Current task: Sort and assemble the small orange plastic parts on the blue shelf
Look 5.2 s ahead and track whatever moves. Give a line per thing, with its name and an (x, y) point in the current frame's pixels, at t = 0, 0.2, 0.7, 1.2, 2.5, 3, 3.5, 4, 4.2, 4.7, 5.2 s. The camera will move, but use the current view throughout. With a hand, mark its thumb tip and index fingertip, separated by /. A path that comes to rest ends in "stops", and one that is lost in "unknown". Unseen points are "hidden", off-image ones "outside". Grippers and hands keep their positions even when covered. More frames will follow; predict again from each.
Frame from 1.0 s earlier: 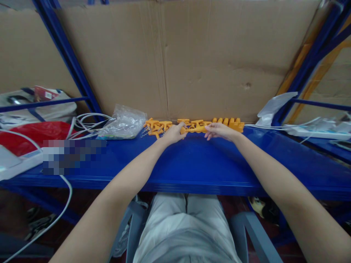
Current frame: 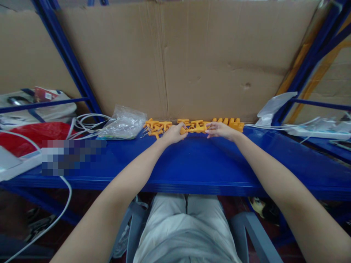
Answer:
orange T-handle corkscrew: (187, 131) (187, 131) (187, 131) (186, 130) (186, 116) (188, 119) stops
orange plastic corkscrew sleeve: (201, 129) (201, 129) (202, 130) (200, 129) (191, 118) (190, 124) hidden hidden hidden hidden hidden
orange T-handle corkscrew: hidden hidden hidden hidden hidden hidden hidden hidden (162, 125) (168, 119) (176, 135)
left hand: (185, 133)/(185, 129) (185, 133)/(185, 129) (185, 133)/(186, 129) (185, 133)/(186, 128) (175, 136)/(177, 128) (176, 136)/(177, 128) (167, 135)/(170, 128) (164, 129)/(166, 127) (166, 126)/(166, 125) (170, 118)/(170, 120) (178, 136)/(175, 138)
right hand: (201, 132)/(205, 129) (201, 130)/(206, 131) (200, 123)/(204, 133) (199, 127)/(204, 132) (189, 121)/(190, 116) (188, 127)/(186, 120) (189, 130)/(182, 118) (185, 130)/(176, 128) (185, 130)/(177, 128) (185, 130)/(178, 128) (196, 119)/(192, 113)

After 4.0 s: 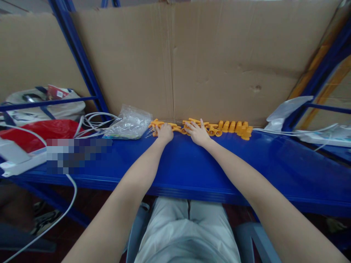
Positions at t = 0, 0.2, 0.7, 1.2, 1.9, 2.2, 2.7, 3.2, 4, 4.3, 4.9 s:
orange T-handle corkscrew: hidden (167, 126) (173, 120) (181, 136) (183, 137) stops
orange plastic corkscrew sleeve: hidden hidden hidden (227, 126) (226, 126) (227, 126) (227, 126) (226, 128) (223, 128) (208, 133) (209, 133)
left hand: (169, 130)/(172, 128) (172, 127)/(171, 126) (175, 119)/(175, 121) (183, 138)/(179, 140) (183, 139)/(180, 140) (183, 139)/(180, 140) (183, 139)/(181, 140) (184, 139)/(180, 140) (185, 140)/(182, 141) stops
right hand: (191, 132)/(182, 130) (190, 132)/(182, 129) (191, 131)/(183, 129) (202, 121)/(198, 115) (229, 131)/(226, 123) (225, 128)/(225, 125) (225, 127)/(226, 124) (220, 132)/(225, 126) (222, 132)/(218, 127) (210, 136)/(207, 132) (211, 136)/(207, 131)

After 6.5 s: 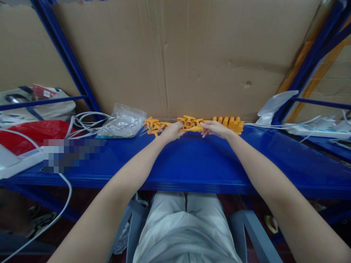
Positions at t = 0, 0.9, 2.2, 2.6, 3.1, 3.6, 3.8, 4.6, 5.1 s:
orange T-handle corkscrew: (183, 130) (182, 130) (183, 129) (183, 129) (188, 116) (188, 120) (188, 120) (185, 109) (169, 114)
orange plastic corkscrew sleeve: (197, 129) (196, 128) (197, 128) (197, 128) (202, 117) (201, 119) (201, 119) (199, 109) hidden
left hand: (183, 131)/(183, 132) (185, 132)/(183, 132) (185, 131)/(184, 131) (185, 131)/(184, 131) (167, 128)/(168, 123) (165, 132)/(165, 129) stops
right hand: (197, 124)/(201, 130) (195, 127)/(199, 129) (194, 120)/(199, 132) (194, 122)/(197, 128) (202, 115)/(204, 115) (202, 116)/(204, 116) (202, 116)/(204, 116) (191, 110)/(195, 107) (171, 120)/(168, 117)

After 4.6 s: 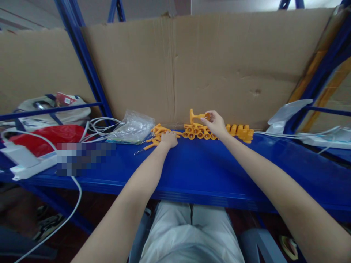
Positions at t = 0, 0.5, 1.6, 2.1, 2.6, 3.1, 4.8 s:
orange T-handle corkscrew: (192, 116) (177, 121) (174, 133) (173, 128) (178, 123) (190, 110) hidden
orange plastic corkscrew sleeve: (207, 116) hidden (180, 134) (177, 127) (182, 119) (196, 105) (183, 127)
left hand: (174, 137)/(175, 135) (173, 139)/(173, 134) (169, 138)/(172, 133) (168, 134)/(173, 131) (174, 133)/(177, 129) (187, 126)/(188, 112) (185, 129)/(185, 124)
right hand: (199, 117)/(203, 114) (179, 126)/(175, 123) (182, 134)/(178, 132) (176, 131)/(175, 124) (182, 119)/(178, 117) (191, 105)/(188, 105) unknown

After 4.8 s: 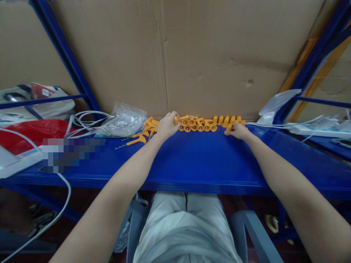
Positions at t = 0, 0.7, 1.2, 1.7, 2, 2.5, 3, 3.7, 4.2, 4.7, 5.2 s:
orange plastic corkscrew sleeve: hidden (208, 130) (209, 130) (207, 127) (209, 128) (209, 129) (208, 129) (202, 129) stops
left hand: (177, 122)/(178, 117) (180, 127)/(182, 122) (179, 128)/(181, 122) (182, 129)/(183, 124) (180, 128)/(181, 123) (179, 129)/(181, 124) (179, 129)/(180, 125) (184, 132)/(184, 128) (184, 130)/(184, 124) stops

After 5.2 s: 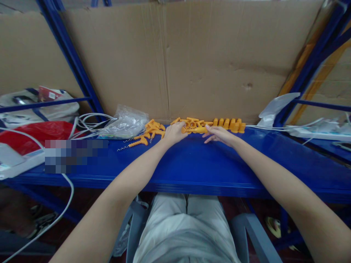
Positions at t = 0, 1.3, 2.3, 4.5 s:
orange T-handle corkscrew: (186, 130) (187, 129) (186, 130) (175, 120)
orange plastic corkscrew sleeve: (201, 130) (201, 129) (201, 130) (179, 123)
left hand: (185, 133)/(185, 127) (185, 132)/(185, 127) (185, 132)/(185, 127) (166, 136)/(164, 135)
right hand: (202, 127)/(203, 132) (202, 125)/(207, 134) (200, 130)/(201, 131) (177, 126)/(176, 121)

